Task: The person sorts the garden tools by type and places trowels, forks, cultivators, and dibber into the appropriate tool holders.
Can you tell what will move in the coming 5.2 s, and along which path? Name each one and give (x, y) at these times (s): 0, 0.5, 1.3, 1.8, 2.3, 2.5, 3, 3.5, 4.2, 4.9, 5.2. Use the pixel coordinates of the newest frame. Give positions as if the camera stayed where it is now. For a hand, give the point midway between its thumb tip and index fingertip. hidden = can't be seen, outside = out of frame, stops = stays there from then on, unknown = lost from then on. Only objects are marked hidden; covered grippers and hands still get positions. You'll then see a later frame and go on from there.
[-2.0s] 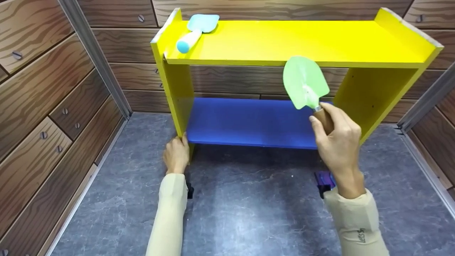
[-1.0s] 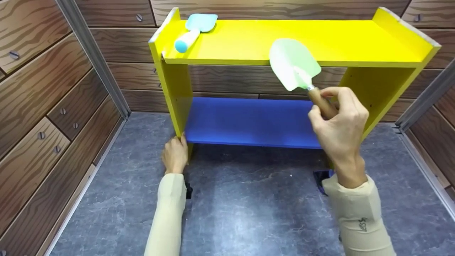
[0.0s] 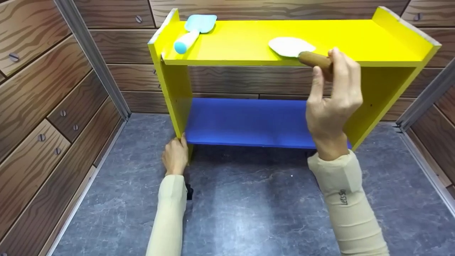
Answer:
light green trowel with wooden handle: (300, 55) (291, 43) (285, 36) stops
right hand: (329, 64) (310, 59) (299, 51) (312, 62) (325, 84) (329, 90) (342, 103) (352, 114) (363, 132) (365, 151) (365, 161)

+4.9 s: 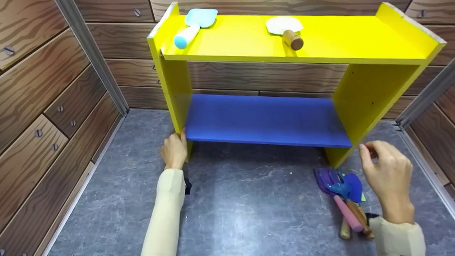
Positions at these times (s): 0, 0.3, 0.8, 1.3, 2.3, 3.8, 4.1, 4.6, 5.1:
blue three-prong cultivator with wooden handle: (346, 197) (346, 197) (346, 197) (346, 197) (347, 197) (362, 186) (363, 185) (366, 181) (370, 178)
right hand: (365, 149) (365, 159) (372, 173) (369, 187) (358, 207) (367, 195) (369, 194) (372, 193) (376, 189)

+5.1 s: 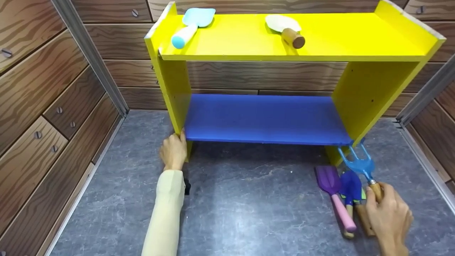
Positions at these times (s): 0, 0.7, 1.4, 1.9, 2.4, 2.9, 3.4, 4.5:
blue three-prong cultivator with wooden handle: (369, 177) (372, 171) (378, 163) (381, 156) (383, 145) (386, 138) (390, 129) (396, 115)
right hand: (376, 187) (380, 183) (385, 175) (388, 168) (390, 159) (392, 150) (396, 142) (400, 129)

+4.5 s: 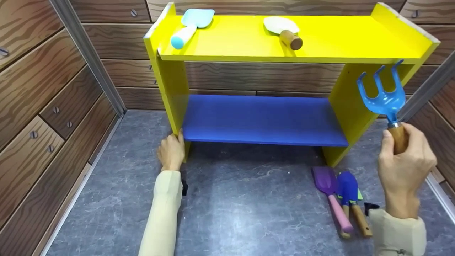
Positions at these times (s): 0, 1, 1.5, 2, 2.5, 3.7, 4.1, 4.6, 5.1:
blue three-prong cultivator with wooden handle: (392, 117) (392, 106) (394, 104) (396, 100) (388, 78) (379, 49) (372, 40) (366, 34) (366, 33)
right hand: (396, 130) (395, 121) (397, 119) (399, 115) (408, 101) (420, 69) (399, 63) (391, 58) (388, 55)

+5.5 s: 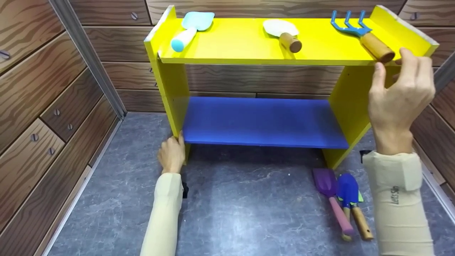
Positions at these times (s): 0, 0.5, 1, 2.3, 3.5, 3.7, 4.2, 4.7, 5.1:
right hand: (390, 60) (393, 80) (387, 100) (372, 137) (363, 163) (361, 167) (355, 180) (346, 194) (342, 199)

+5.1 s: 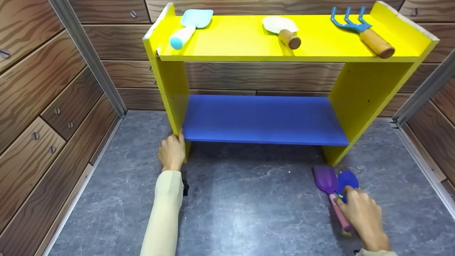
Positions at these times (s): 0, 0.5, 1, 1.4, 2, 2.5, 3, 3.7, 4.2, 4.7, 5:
purple shovel with pink handle: (331, 194) (331, 194) (331, 194) (332, 194) (328, 192) (321, 188) (314, 184) (304, 180) (298, 175) (292, 171) (285, 168)
right hand: (342, 196) (339, 202) (336, 204) (338, 204) (336, 202) (330, 197) (324, 194) (313, 189) (308, 184) (302, 181) (298, 179)

